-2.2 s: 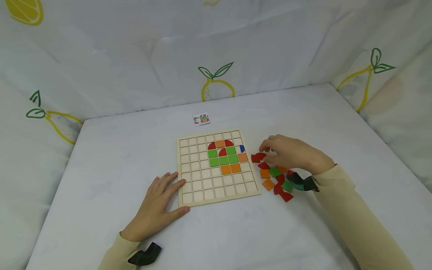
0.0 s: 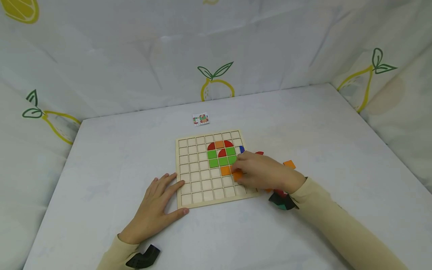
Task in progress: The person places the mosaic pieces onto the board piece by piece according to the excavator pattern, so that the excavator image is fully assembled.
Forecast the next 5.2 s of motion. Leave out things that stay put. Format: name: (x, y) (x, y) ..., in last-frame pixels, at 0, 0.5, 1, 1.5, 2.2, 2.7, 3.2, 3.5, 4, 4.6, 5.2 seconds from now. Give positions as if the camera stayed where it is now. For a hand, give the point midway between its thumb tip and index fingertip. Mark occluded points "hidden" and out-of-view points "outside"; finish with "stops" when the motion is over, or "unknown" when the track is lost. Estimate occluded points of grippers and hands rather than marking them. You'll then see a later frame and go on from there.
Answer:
orange square tile: (289, 164) (289, 164) (289, 164) (289, 164) (287, 163) (264, 155) (233, 168) (229, 177) (227, 181) stops
right hand: (240, 179) (240, 181) (249, 168) (293, 164) (289, 168) (266, 160) (235, 172) (230, 180) (229, 184) (240, 168) (263, 154)

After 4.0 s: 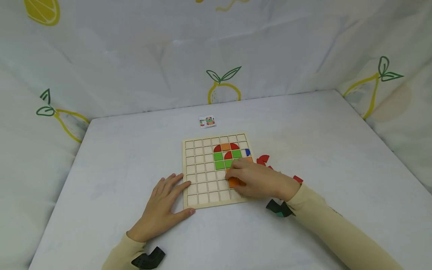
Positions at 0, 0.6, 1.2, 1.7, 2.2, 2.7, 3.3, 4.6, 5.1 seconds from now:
red quarter-circle tile: (265, 157) (265, 157) (265, 157) (264, 157) (254, 162) (251, 171) stops
red quarter-circle tile: (261, 162) (261, 162) (261, 162) (261, 162) (261, 162) hidden hidden (261, 162) (254, 174)
right hand: (235, 186) (246, 171) (269, 157) (270, 159) (262, 163) (257, 171) (257, 168) (265, 167) (261, 182)

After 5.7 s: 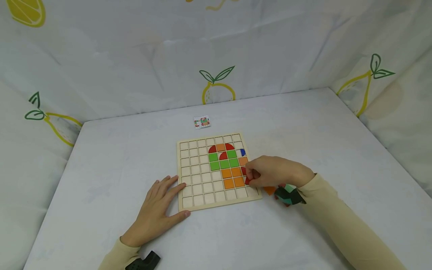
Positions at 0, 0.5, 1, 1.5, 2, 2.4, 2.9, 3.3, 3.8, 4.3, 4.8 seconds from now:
right hand: (257, 184) (258, 183) (255, 182) (253, 183) (252, 183) (252, 178) (264, 168) (253, 170) (260, 168) (268, 170) (266, 166)

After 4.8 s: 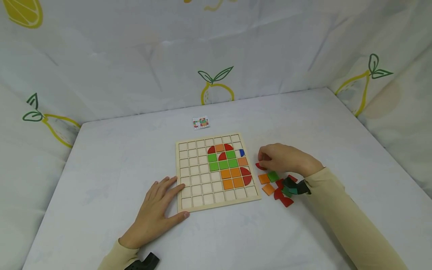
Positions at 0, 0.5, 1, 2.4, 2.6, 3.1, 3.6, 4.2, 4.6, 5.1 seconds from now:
red quarter-circle tile: (261, 166) (263, 163) (246, 154) (216, 177) stops
red quarter-circle tile: (292, 178) (292, 178) (292, 178) (292, 178) (292, 178) (292, 178) (292, 178) (292, 178) (291, 181) (281, 167)
right hand: (265, 166) (265, 168) (250, 157) (219, 178) (219, 178) (224, 166) (270, 160) (295, 177) (296, 185) (284, 171)

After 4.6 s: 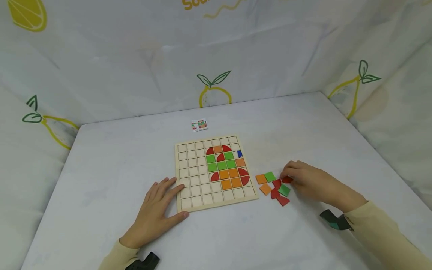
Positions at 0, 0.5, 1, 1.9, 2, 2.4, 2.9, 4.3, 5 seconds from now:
red quarter-circle tile: (287, 180) (277, 167) (243, 167) (217, 185) stops
right hand: (292, 184) (281, 171) (246, 170) (218, 187) (218, 188) (218, 190) (218, 191) (221, 199) (247, 183)

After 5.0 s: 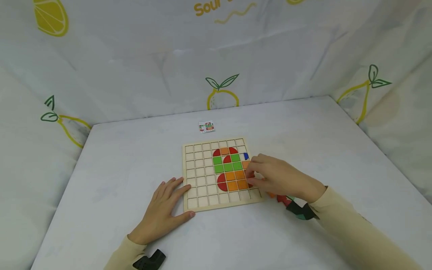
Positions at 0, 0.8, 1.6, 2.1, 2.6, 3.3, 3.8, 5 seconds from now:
orange square tile: (268, 181) (268, 181) (267, 178) (240, 150) (212, 150) (207, 162) stops
right hand: (253, 184) (274, 179) (272, 180) (246, 152) (217, 149) (210, 159) (211, 159) (213, 160)

